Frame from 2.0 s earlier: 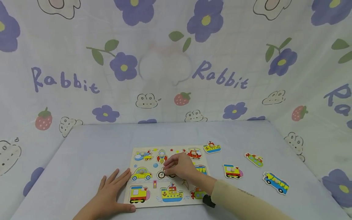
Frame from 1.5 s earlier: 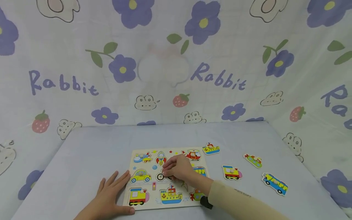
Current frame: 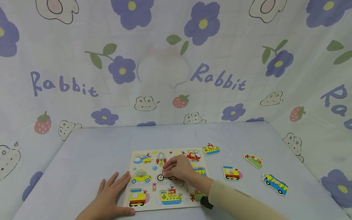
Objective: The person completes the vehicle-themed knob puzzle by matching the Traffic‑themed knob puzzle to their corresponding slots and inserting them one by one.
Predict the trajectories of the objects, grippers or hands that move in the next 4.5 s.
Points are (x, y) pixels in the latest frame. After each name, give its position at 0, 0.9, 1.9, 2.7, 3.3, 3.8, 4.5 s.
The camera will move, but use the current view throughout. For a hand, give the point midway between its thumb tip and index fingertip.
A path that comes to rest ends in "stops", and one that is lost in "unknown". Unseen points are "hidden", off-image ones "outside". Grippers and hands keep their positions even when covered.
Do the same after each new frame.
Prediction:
right hand: (167, 165) (167, 165) (213, 137) (264, 166) (268, 174) stops

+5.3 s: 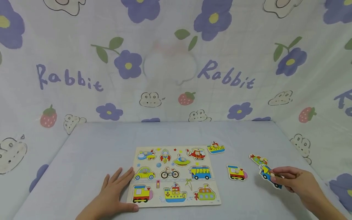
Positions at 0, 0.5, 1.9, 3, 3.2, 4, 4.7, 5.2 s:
blue bus puzzle piece: (271, 176) (223, 165) (200, 172) stops
right hand: (263, 168) (221, 159) (199, 164) (199, 165) (199, 165) (200, 165) (200, 165) (217, 154)

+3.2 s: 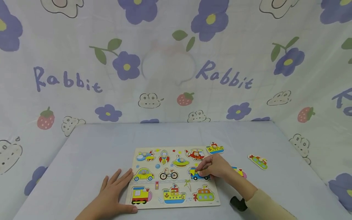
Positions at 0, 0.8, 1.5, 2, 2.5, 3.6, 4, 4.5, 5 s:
train puzzle piece: (237, 172) (237, 172) (237, 172) (237, 172) (235, 173) (235, 173) (235, 173) (234, 173) (224, 172)
right hand: (198, 165) (199, 166) (199, 166) (216, 155) (233, 163) (232, 166) (232, 167) (232, 166) (221, 164)

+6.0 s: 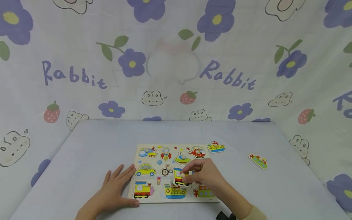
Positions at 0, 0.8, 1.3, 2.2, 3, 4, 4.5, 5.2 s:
train puzzle piece: (183, 177) (147, 186) (144, 190) stops
right hand: (184, 169) (153, 176) (149, 181) (149, 181) (148, 182) (198, 148) (216, 140) (214, 142)

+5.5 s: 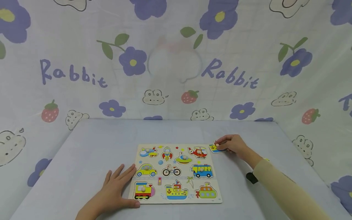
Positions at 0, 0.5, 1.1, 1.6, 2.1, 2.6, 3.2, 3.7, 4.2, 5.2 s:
ship puzzle piece: (217, 147) (217, 147) (218, 146) (215, 146) (203, 152) (190, 165) (180, 185) (176, 191) stops
right hand: (215, 141) (216, 141) (217, 140) (215, 140) (204, 145) (191, 158) (183, 175) (178, 181) stops

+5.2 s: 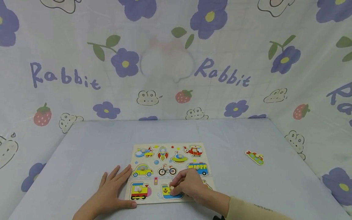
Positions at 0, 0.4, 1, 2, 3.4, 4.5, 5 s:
submarine puzzle piece: (255, 158) (255, 158) (255, 158) (254, 156) (254, 158) (232, 165) (218, 173)
right hand: (174, 181) (174, 181) (174, 181) (248, 149) (249, 152) (229, 158) (216, 164)

